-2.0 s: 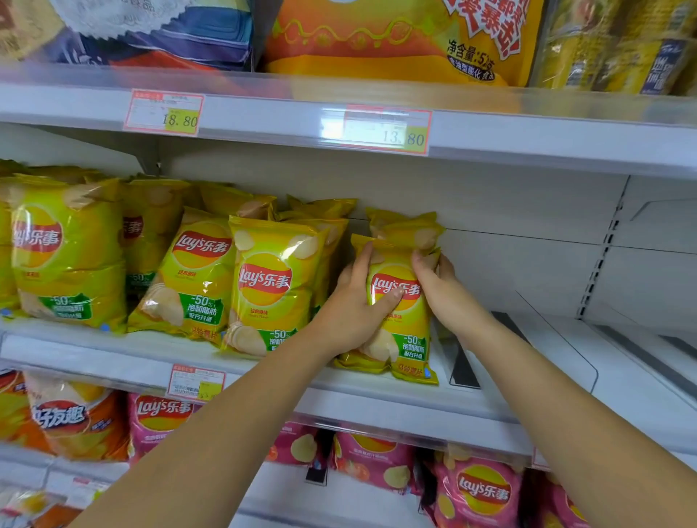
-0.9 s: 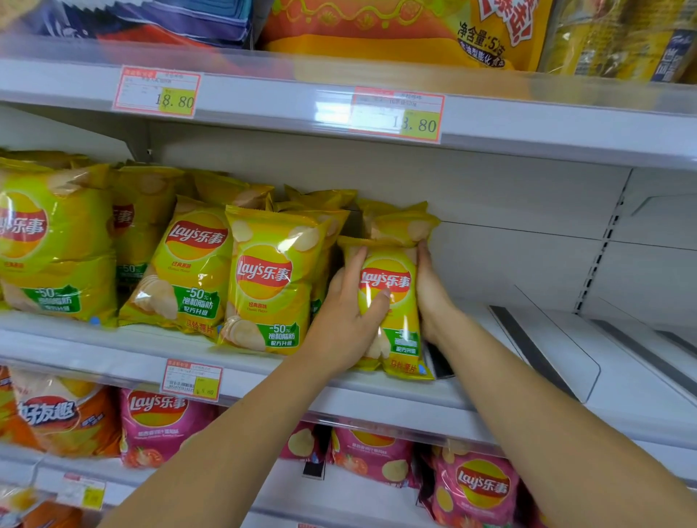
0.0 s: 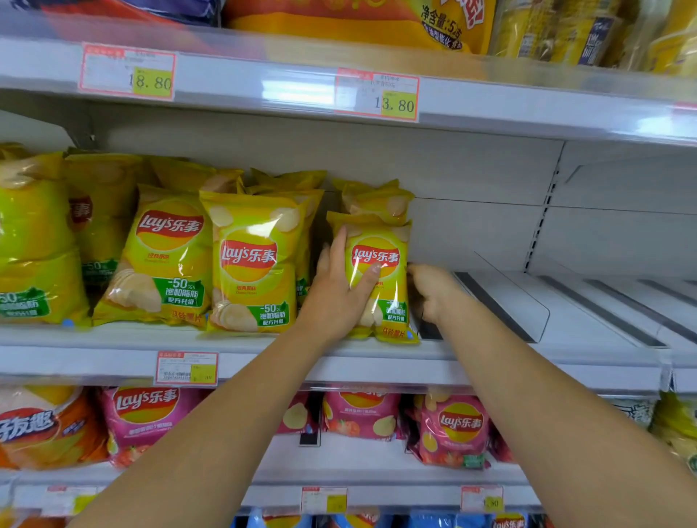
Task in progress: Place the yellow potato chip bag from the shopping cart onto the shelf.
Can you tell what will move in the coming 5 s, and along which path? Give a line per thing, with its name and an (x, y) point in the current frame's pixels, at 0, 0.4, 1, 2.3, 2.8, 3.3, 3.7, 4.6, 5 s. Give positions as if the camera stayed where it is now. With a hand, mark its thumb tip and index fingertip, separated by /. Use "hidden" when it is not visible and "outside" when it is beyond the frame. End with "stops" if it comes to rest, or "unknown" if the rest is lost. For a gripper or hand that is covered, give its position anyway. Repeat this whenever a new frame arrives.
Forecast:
yellow Lay's chip bag: hidden hidden hidden outside hidden hidden hidden outside (235, 401)
yellow Lay's chip bag: hidden hidden hidden outside outside outside hidden outside (377, 299)
left hand: (374, 262)/(344, 222) (327, 357)/(319, 309) outside unknown
right hand: (396, 271)/(387, 278) (368, 314)/(353, 288) outside outside outside outside outside outside/(111, 429) (346, 314)/(385, 269)

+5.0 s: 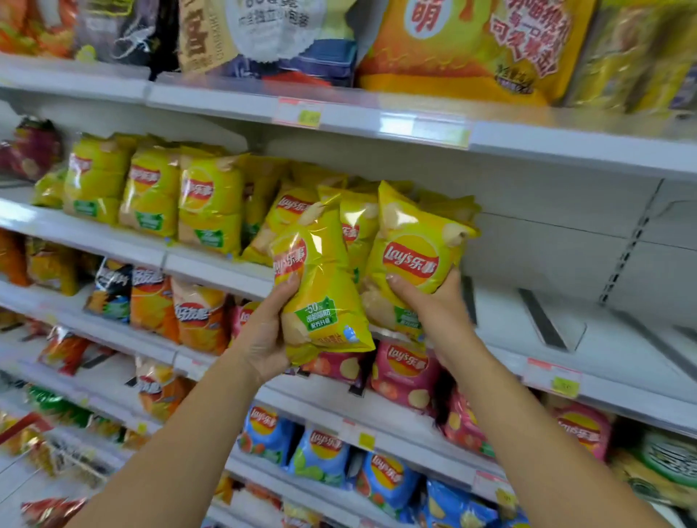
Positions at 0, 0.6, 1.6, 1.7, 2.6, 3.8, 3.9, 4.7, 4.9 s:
yellow Lay's chip bag: (317, 285) (325, 237) (249, 225) (251, 227) (286, 222) (277, 230) stops
yellow Lay's chip bag: (412, 265) (423, 250) (406, 244) (400, 242) (398, 244) (421, 246) (424, 246) stops
left hand: (310, 287)/(333, 280) (321, 237)/(322, 232) (230, 211)/(223, 184) (230, 212)/(224, 187) (298, 244)/(272, 193) (359, 266)/(357, 218) (392, 296)/(403, 250) (443, 304)/(431, 236) (465, 275)/(435, 212)
right hand: (391, 273)/(430, 255) (411, 259)/(447, 239) (403, 243)/(429, 235) (396, 241)/(424, 233) (396, 246)/(421, 238) (412, 256)/(459, 222) (413, 261)/(461, 224) (439, 255)/(446, 248) (494, 223)/(479, 228)

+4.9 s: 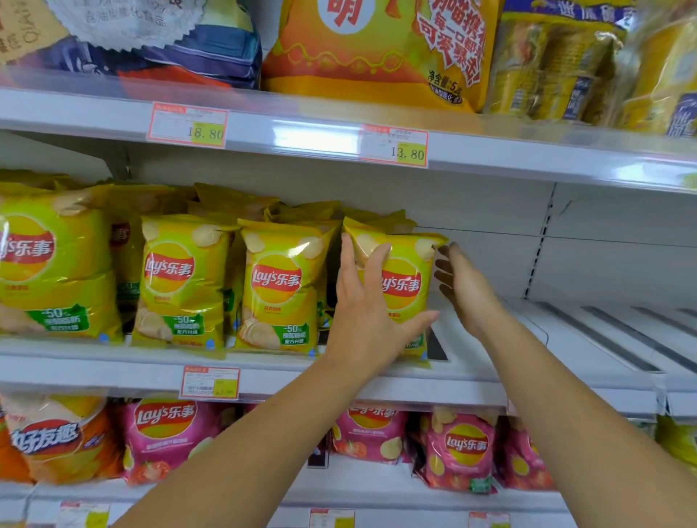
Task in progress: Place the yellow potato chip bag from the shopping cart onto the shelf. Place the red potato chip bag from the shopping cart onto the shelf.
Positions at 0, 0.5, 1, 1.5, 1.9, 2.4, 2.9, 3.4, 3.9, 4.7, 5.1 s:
yellow Lay's chip bag: (394, 288) (396, 293) (397, 294) (407, 289) (408, 292) (415, 291) (398, 293) (399, 299) hidden hidden hidden
left hand: (441, 312)/(392, 240) (413, 251)/(374, 239) (402, 250)/(350, 229) (419, 265)/(366, 222) (418, 268)/(361, 225) (444, 290)/(402, 233) (422, 282)/(379, 234) (348, 316)/(336, 279) outside unknown
right hand: (447, 242)/(427, 248) (398, 224)/(383, 236) (407, 223)/(402, 243) (411, 205)/(399, 223) (404, 222)/(399, 233) (392, 246)/(387, 241) (398, 223)/(390, 226) (415, 260)/(396, 258) outside outside unknown

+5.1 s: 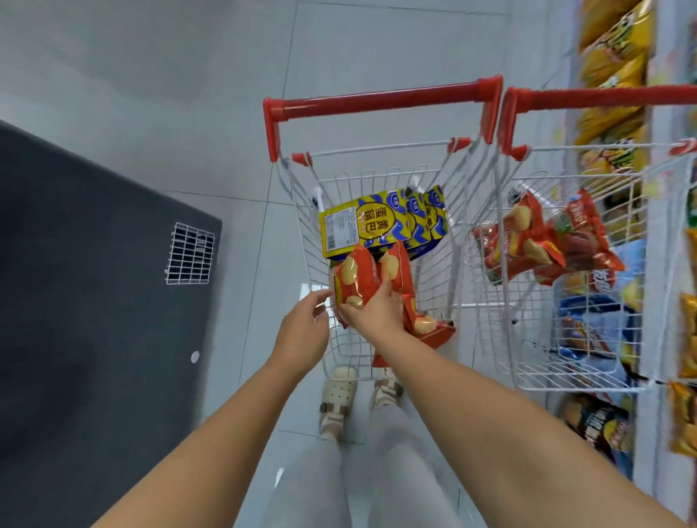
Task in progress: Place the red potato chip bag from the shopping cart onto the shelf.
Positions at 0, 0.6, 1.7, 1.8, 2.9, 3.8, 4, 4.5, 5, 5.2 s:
red Lay's chip bag: (354, 281) (352, 284) (368, 326) (466, 412) hidden hidden hidden hidden hidden hidden
red Lay's chip bag: (396, 278) hidden (571, 332) outside hidden hidden hidden hidden hidden hidden
left hand: (324, 311)/(331, 288) (353, 292)/(345, 254) (378, 319)/(375, 264) (509, 414)/(466, 288) unknown
right hand: (341, 303)/(381, 278) (403, 236)/(388, 226) (598, 402)/(672, 361) outside unknown

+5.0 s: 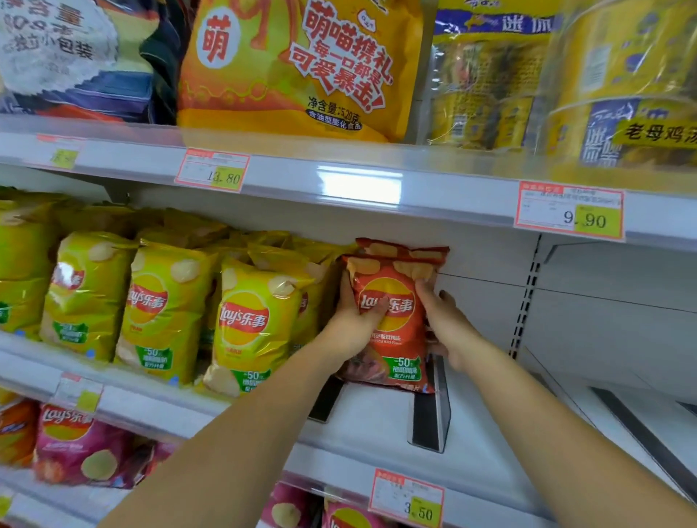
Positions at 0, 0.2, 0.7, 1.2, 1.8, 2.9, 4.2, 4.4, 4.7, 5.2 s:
red Lay's chip bag: (389, 321) (393, 328) (410, 299) stops
left hand: (391, 295)/(355, 270) (384, 291)/(353, 276) (323, 345)/(331, 309) outside outside outside outside outside outside outside
right hand: (414, 277)/(428, 293) (401, 286)/(429, 295) (376, 324)/(380, 306) (69, 485)/(69, 459) outside outside outside outside outside outside

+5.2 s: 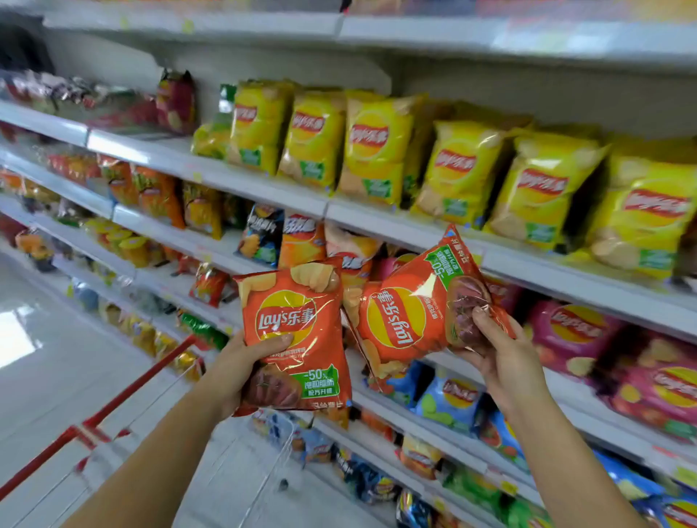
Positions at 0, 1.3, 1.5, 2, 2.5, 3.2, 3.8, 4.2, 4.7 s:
red Lay's chip bag: (294, 337) outside outside outside outside outside outside outside outside
red Lay's chip bag: (245, 408) outside outside outside outside outside outside stops
red Lay's chip bag: (425, 310) outside outside outside outside hidden hidden hidden hidden
left hand: (304, 344)/(297, 324) outside/(689, 204) outside/(693, 203) outside/(680, 195) outside outside outside outside outside
right hand: (479, 313)/(477, 305) outside outside outside outside outside outside outside outside

